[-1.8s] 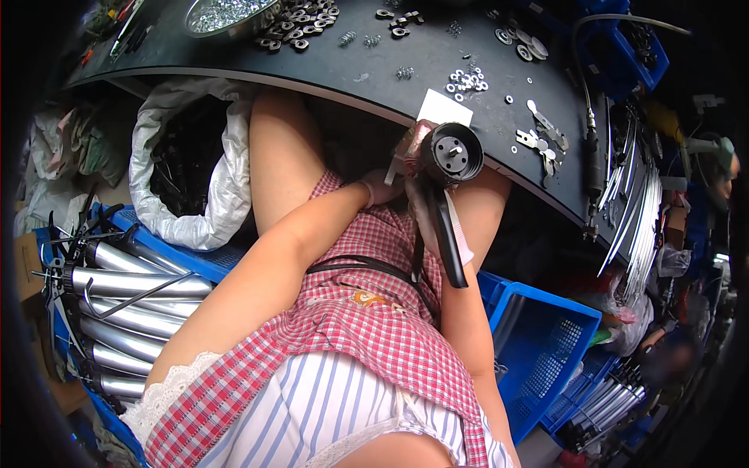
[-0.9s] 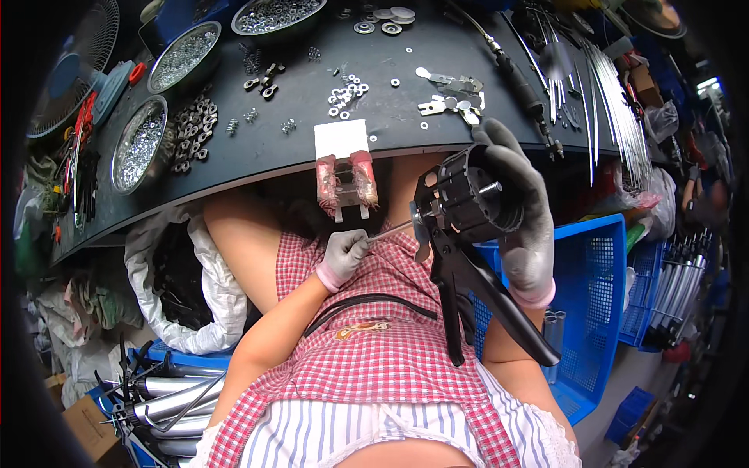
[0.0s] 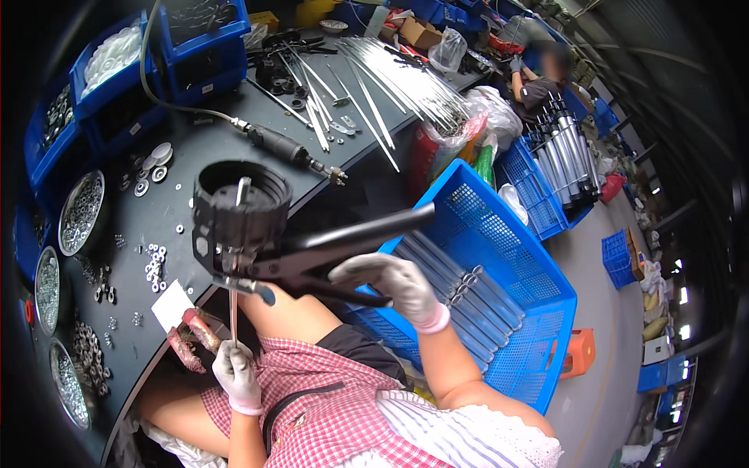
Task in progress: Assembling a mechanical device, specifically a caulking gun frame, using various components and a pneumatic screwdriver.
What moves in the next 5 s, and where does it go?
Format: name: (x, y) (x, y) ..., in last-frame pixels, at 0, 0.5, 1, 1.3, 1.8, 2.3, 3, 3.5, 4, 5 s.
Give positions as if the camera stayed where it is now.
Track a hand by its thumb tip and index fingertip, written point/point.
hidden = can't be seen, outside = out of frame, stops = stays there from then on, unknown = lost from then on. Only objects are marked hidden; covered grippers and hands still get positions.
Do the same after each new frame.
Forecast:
black caulking gun frame with steel rod: (263, 240) (333, 170) (355, 150) (351, 144) (262, 227) (285, 180) (263, 192) (202, 317) (216, 357) (207, 350)
left hand: (234, 349)/(247, 357) (281, 358)/(293, 365) (264, 390)/(272, 386) (249, 399)/(254, 390) (251, 385)/(268, 388) (271, 391)/(292, 397) (240, 345)/(240, 340) (182, 360)/(167, 337) (200, 333)/(189, 318) (179, 348)/(178, 333)
right hand: (397, 267)/(346, 260) (298, 248)/(351, 181) (330, 212)/(378, 151) (331, 197)/(364, 144) (270, 270)/(273, 227) (287, 236)/(293, 196) (309, 277)/(261, 234) (245, 353)/(213, 349) (251, 370)/(239, 364) (163, 328)/(161, 322)

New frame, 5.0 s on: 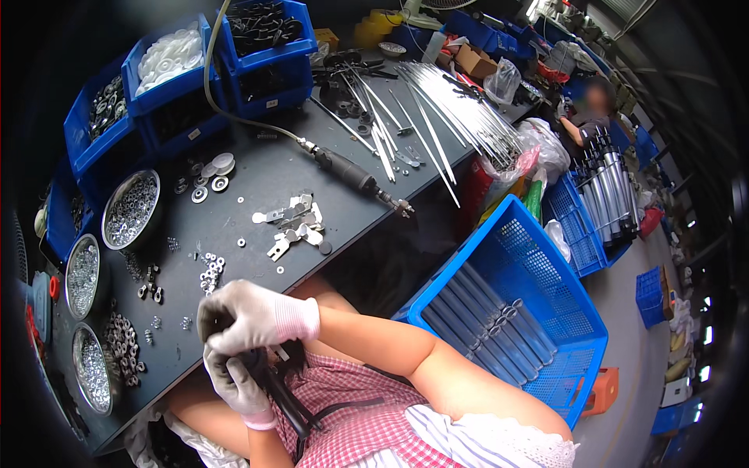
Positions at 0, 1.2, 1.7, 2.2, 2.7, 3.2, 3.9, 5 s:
black caulking gun frame with steel rod: (258, 365) (266, 381) (270, 387) (269, 387) (270, 387) (268, 387) (268, 388) (261, 378)
small steel nut: hidden (234, 348) (236, 345) (245, 329) (231, 346) (241, 333) (234, 345) (256, 347)
left hand: (229, 361)/(227, 345) (252, 345)/(245, 339) (252, 343)/(244, 337) (252, 342)/(244, 336) (251, 343)/(244, 337) (257, 355)/(247, 335) (256, 355)/(244, 336) (268, 345)/(247, 345)
right hand: (218, 343)/(215, 336) (243, 348)/(222, 341) (243, 349)/(229, 334) (238, 365)/(230, 326) (269, 336)/(231, 313) (284, 308)/(241, 327) (275, 326)/(237, 323) (233, 190)/(230, 179)

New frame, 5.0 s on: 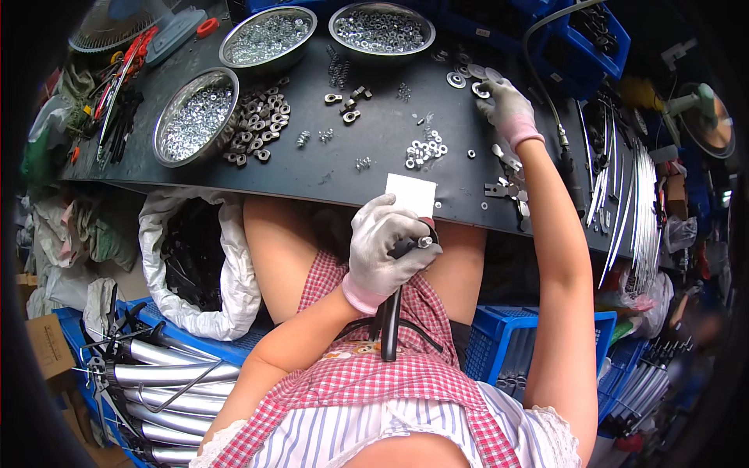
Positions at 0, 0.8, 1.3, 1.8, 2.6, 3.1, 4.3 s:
black caulking gun frame with steel rod: (400, 269) (394, 279) (402, 274) (400, 280) (398, 288) stops
round metal backing washer: (481, 89) (487, 188) (423, 237) (427, 240) hidden hidden hidden
white plastic plunger disc: (488, 84) (488, 84) (488, 84) (494, 81) (432, 237) stops
left hand: (436, 250)/(420, 234) (440, 248)/(423, 222) (442, 273)/(426, 214) (433, 251)/(436, 224) (456, 284)/(425, 192) (457, 278)/(433, 201) (464, 262)/(437, 212)
right hand: (480, 103)/(483, 93) (461, 176)/(458, 164) (445, 249)/(445, 238) (494, 78)/(501, 68) (451, 266)/(440, 253) (438, 179)/(429, 159) (437, 246)/(436, 222)

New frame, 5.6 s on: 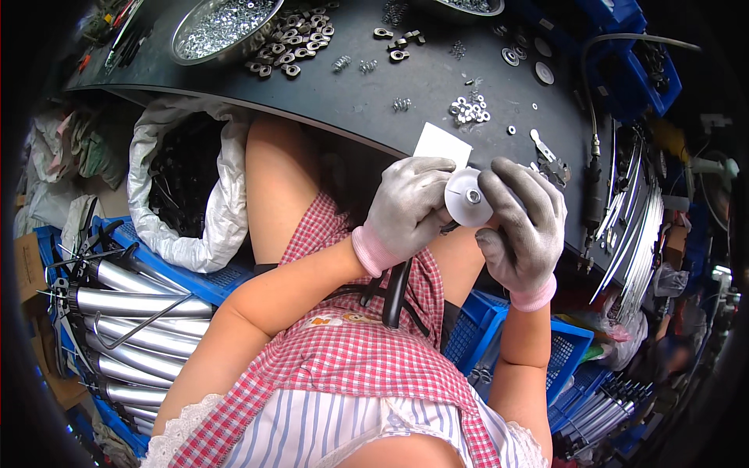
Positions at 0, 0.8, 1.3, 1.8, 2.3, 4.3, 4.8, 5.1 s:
small steel lock nut: (473, 197) (480, 195) (490, 201) (486, 196) (485, 197) (488, 197) (480, 196) (489, 199)
left hand: (449, 206)/(464, 182) (450, 207)/(463, 184) (451, 207)/(455, 195) (449, 204)/(462, 185) (446, 204)/(462, 188) (452, 206)/(457, 194) (462, 208)/(458, 194) (466, 212)/(458, 196)
right hand: (467, 226)/(481, 181) (486, 203)/(489, 178) (490, 211)/(499, 156) (504, 213)/(504, 152) (504, 226)/(510, 171) (496, 218)/(505, 164) (479, 203)/(499, 148) (493, 204)/(506, 158)

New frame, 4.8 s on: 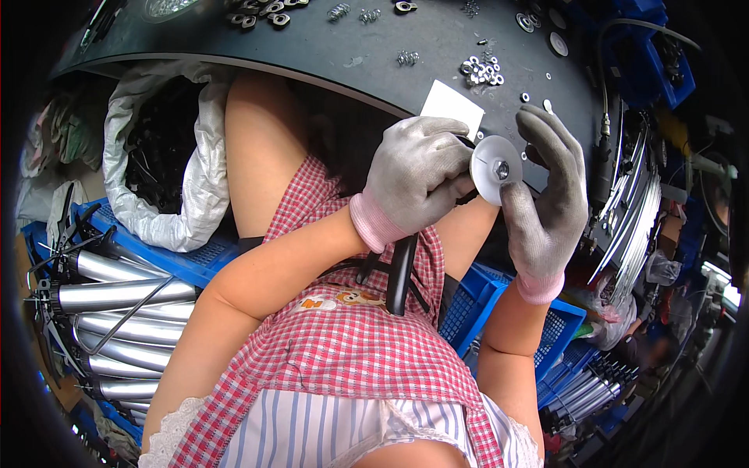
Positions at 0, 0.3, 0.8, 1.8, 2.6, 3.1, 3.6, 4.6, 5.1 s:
left hand: (474, 181)/(470, 165) (478, 186)/(471, 167) (479, 183)/(468, 169) (468, 181)/(469, 167) (463, 181)/(469, 169) (457, 179)/(471, 160) (459, 178)/(472, 158) (478, 184)/(458, 168) (480, 182)/(458, 163)
right hand: (502, 178)/(526, 119) (519, 181)/(531, 130) (499, 201)/(493, 109) (492, 196)/(515, 147) (488, 207)/(502, 182) (501, 205)/(518, 147) (469, 207)/(501, 157) (564, 240)/(586, 157) (528, 228)/(552, 148)

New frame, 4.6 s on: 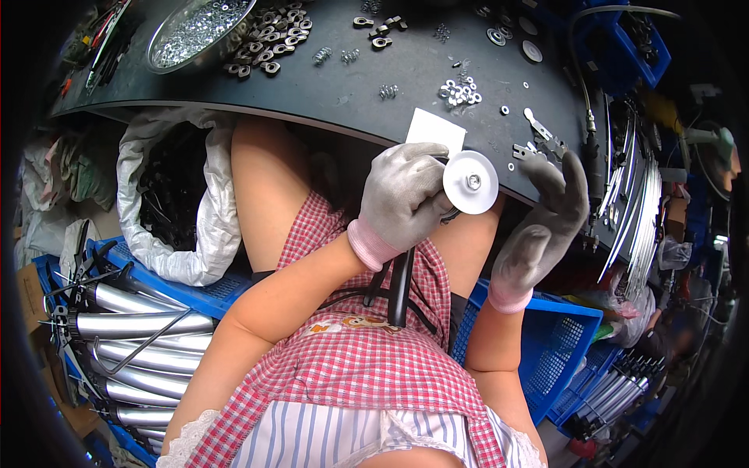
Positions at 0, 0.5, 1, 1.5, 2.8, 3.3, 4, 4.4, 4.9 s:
black caulking gun frame with steel rod: (415, 236) (418, 233) (418, 224) (421, 237) (587, 270) (498, 236) (369, 104) (404, 179) (448, 250)
white plastic plunger disc: (470, 183) (472, 179) (467, 169) (476, 185) (702, 286) hidden hidden hidden (682, 234)
small steel lock nut: (473, 183) (474, 177) (468, 164) (478, 185) hidden hidden hidden hidden hidden
aluminium barrel tube: hidden hidden hidden hidden hidden hidden (439, 312) (501, 355) (689, 300)
left hand: (465, 198)/(445, 186) (466, 196)/(445, 182) (462, 187)/(452, 171) (459, 208)/(456, 189) (485, 273)/(471, 284) (477, 246)/(490, 235) (369, 146)/(346, 72) (373, 170)/(372, 153) (412, 251)/(416, 247)
right hand: (543, 234)/(561, 153) (513, 230)/(529, 153) (526, 237)/(533, 160) (394, 246)/(405, 200) (538, 276)/(537, 287) (463, 281)/(473, 280) (421, 324)/(440, 324) (481, 373)/(485, 360) (699, 293)/(697, 263)

